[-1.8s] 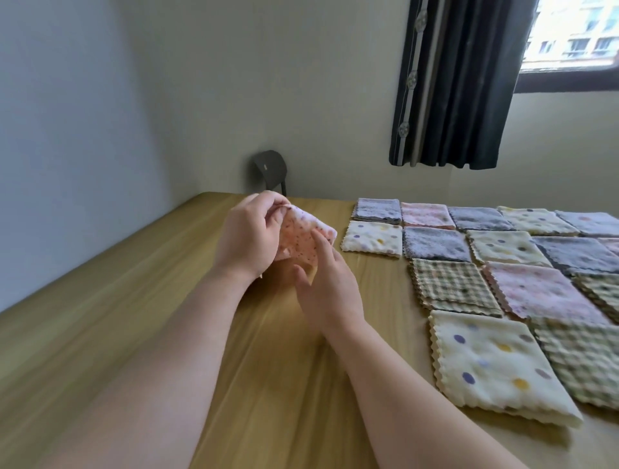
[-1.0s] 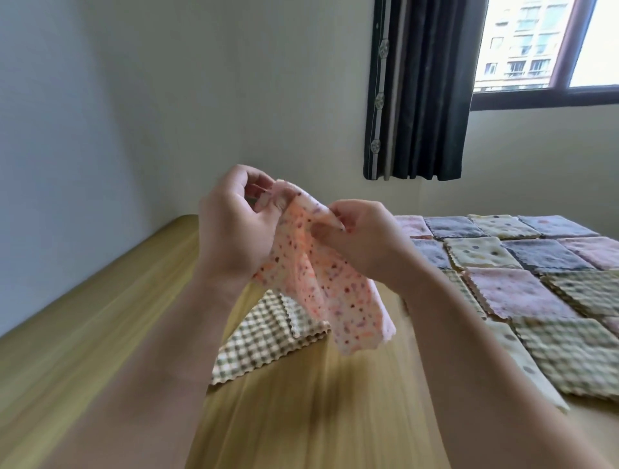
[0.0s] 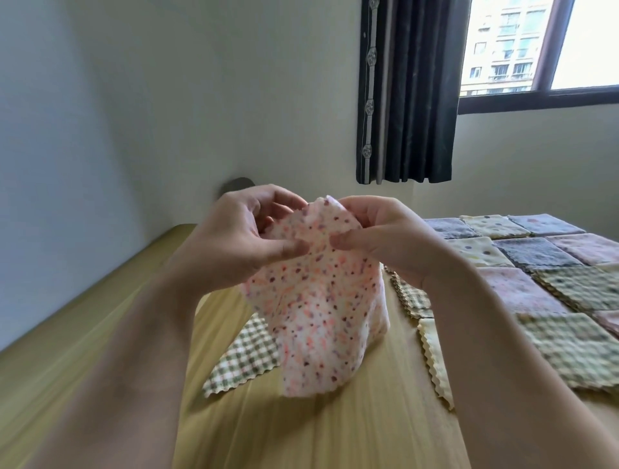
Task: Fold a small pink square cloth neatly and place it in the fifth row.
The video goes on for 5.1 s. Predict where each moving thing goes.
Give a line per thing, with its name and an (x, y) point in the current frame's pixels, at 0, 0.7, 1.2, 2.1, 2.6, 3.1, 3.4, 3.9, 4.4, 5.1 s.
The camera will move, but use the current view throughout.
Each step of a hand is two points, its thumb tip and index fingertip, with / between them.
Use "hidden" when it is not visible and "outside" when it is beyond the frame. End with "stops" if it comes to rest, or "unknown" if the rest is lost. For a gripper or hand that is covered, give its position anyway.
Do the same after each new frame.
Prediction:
pink speckled square cloth: (317, 295) (318, 262) (320, 261) (325, 413) outside outside (323, 465) (335, 358) (338, 365) (334, 369)
left hand: (311, 250)/(307, 212) (264, 196)/(266, 194) (244, 195)/(246, 195) (224, 440)/(233, 438) outside (239, 446)/(236, 444) (238, 445)/(235, 445) (258, 319)/(258, 307) (243, 322)/(249, 322) (234, 321)/(244, 324)
right hand: (335, 245)/(319, 217) (351, 214)/(382, 221) (367, 209)/(379, 217) (395, 468)/(432, 458) outside (403, 388)/(400, 389) (395, 396)/(383, 391) (415, 342)/(408, 302) (421, 323)/(418, 319) (421, 324)/(417, 328)

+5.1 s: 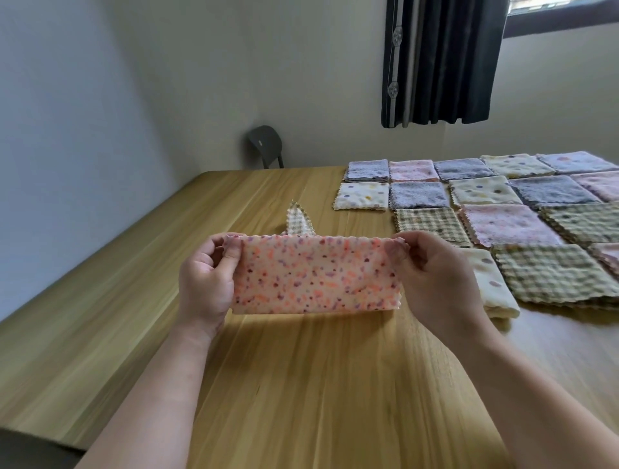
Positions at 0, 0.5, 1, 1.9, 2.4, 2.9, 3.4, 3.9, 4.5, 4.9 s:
pink speckled square cloth: (316, 275) (318, 275) (312, 277) (303, 334) (304, 332) (301, 333) (298, 333) (298, 333) (294, 333) (292, 326)
left hand: (237, 237)/(246, 240) (240, 247)/(249, 246) (223, 252)/(233, 254) (261, 311)/(267, 301) (299, 314)/(290, 282) (263, 316)/(241, 289) (218, 303)/(216, 284) (230, 300)/(241, 302) (221, 304)/(233, 289) (216, 285)/(207, 273)
right hand: (391, 240)/(388, 244) (390, 240)/(387, 240) (386, 238)/(383, 236) (332, 302)/(332, 304) (321, 315)/(322, 285) (339, 311)/(350, 282) (368, 298)/(360, 299) (376, 296)/(364, 291) (359, 286)/(351, 268) (375, 292)/(357, 283)

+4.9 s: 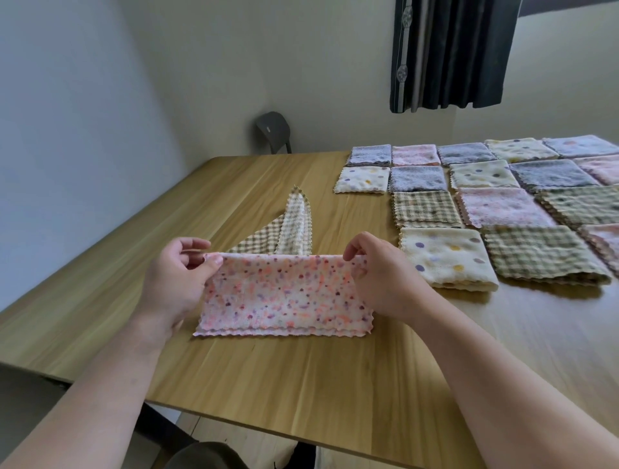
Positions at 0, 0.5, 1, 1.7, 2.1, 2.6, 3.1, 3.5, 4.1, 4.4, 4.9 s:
pink speckled square cloth: (285, 295) (272, 283) (284, 286) (299, 283) (273, 272) (300, 262) (301, 263) (333, 261) (340, 268) (340, 287) (344, 291)
left hand: (218, 257)/(210, 246) (207, 223)/(213, 223) (264, 235)/(280, 233) (299, 251)/(305, 239) (264, 222)/(266, 221) (268, 225)/(270, 218) (273, 227)/(276, 207) (284, 220)/(293, 220) (296, 217)/(299, 220) (304, 245)/(305, 244) (345, 281)/(342, 287)
right hand: (363, 266)/(346, 257) (364, 286)/(304, 276) (307, 287)/(308, 283) (311, 269)/(330, 283) (307, 286)/(312, 284) (336, 243)/(344, 231) (336, 243)/(335, 240) (370, 215)/(361, 222) (378, 224)/(373, 236) (372, 232)/(374, 231) (359, 279)/(358, 287)

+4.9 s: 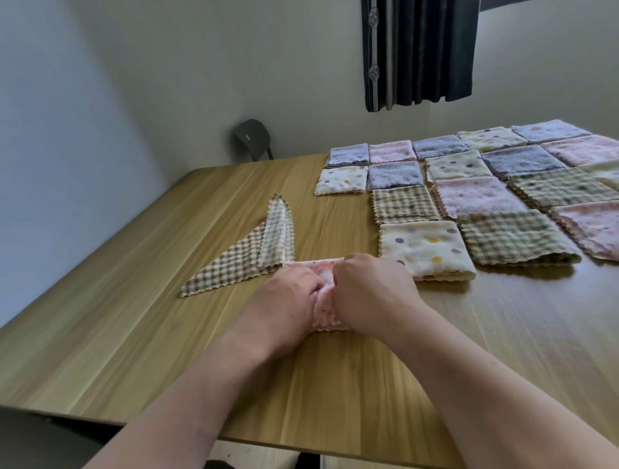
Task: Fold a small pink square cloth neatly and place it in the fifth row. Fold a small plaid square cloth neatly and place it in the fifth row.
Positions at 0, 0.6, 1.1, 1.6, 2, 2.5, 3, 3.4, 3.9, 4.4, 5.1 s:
pink speckled square cloth: (324, 293) (319, 273) (341, 224) (345, 209) stops
green and beige plaid square cloth: (253, 253) (253, 253) (253, 253) (253, 253) (279, 232) (267, 282) (272, 303) hidden (294, 268) hidden (283, 317)
left hand: (326, 283)/(326, 289) (314, 306)/(328, 297) (327, 246)/(336, 242) (333, 230)/(336, 231) (302, 254)/(293, 241) (288, 286)/(271, 300) (283, 307)/(283, 302) (283, 232)/(287, 222) (225, 187)/(228, 192) (241, 234)/(254, 234) (232, 256)/(240, 266)
right hand: (341, 279)/(340, 287) (342, 283)/(349, 294) (362, 252)/(352, 253) (359, 246)/(348, 234) (356, 248)/(346, 242) (329, 267)/(315, 263) (323, 277)/(304, 246) (310, 266)/(318, 265) (341, 224)/(336, 229) (326, 230)/(321, 228) (340, 253)/(329, 240)

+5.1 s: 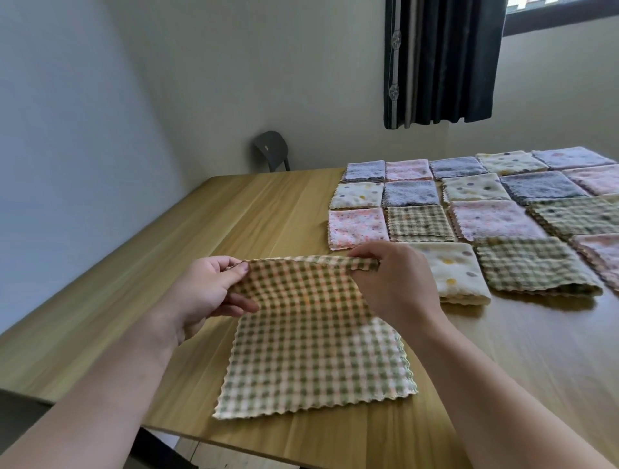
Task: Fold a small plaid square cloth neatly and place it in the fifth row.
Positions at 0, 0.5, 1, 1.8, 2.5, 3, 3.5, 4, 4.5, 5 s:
green and beige plaid square cloth: (311, 334) (291, 310) (276, 316) (278, 322) (286, 311) (284, 321) (292, 322) (285, 322) (283, 328) (276, 326)
left hand: (247, 264)/(254, 275) (236, 270)/(248, 268) (219, 309)/(228, 304) (240, 356)/(231, 346) (259, 335)/(256, 338) (261, 312)/(263, 310) (288, 309)/(282, 281) (243, 297)/(238, 283) (243, 279)/(236, 276) (225, 262)/(219, 254)
right hand: (353, 269)/(343, 255) (351, 273)/(332, 258) (334, 323)/(320, 324) (313, 345)/(334, 328) (323, 322)/(340, 334) (300, 306)/(318, 318) (303, 312)/(314, 280) (331, 298)/(340, 292) (341, 292)/(340, 293) (348, 323)/(308, 317)

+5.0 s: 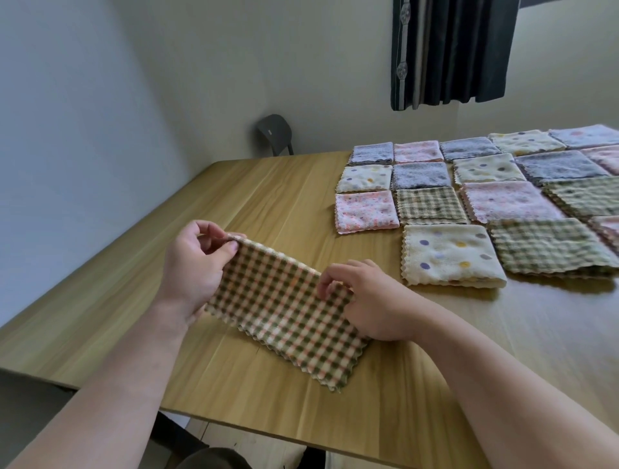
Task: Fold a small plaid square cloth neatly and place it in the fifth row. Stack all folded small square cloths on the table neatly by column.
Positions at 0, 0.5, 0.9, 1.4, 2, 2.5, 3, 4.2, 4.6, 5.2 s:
green and beige plaid square cloth: (285, 309) (283, 308) (290, 300) (301, 275) (300, 262) (300, 268) (335, 258) (354, 269) (360, 250) (365, 250)
left hand: (232, 246)/(226, 237) (240, 213)/(262, 221) (250, 217)/(277, 228) (267, 239)/(293, 242) (281, 246)/(283, 230) (272, 237)/(264, 210) (299, 235)/(295, 223) (343, 265)/(344, 267) (347, 256)/(349, 239) (336, 259)/(342, 249)
right hand: (359, 306)/(318, 300) (363, 314)/(287, 288) (310, 300)/(302, 285) (328, 253)/(347, 264) (326, 246)/(341, 243) (329, 245)/(340, 237) (368, 215)/(359, 229) (371, 274)/(365, 276) (375, 269)/(372, 278) (377, 257)/(381, 259)

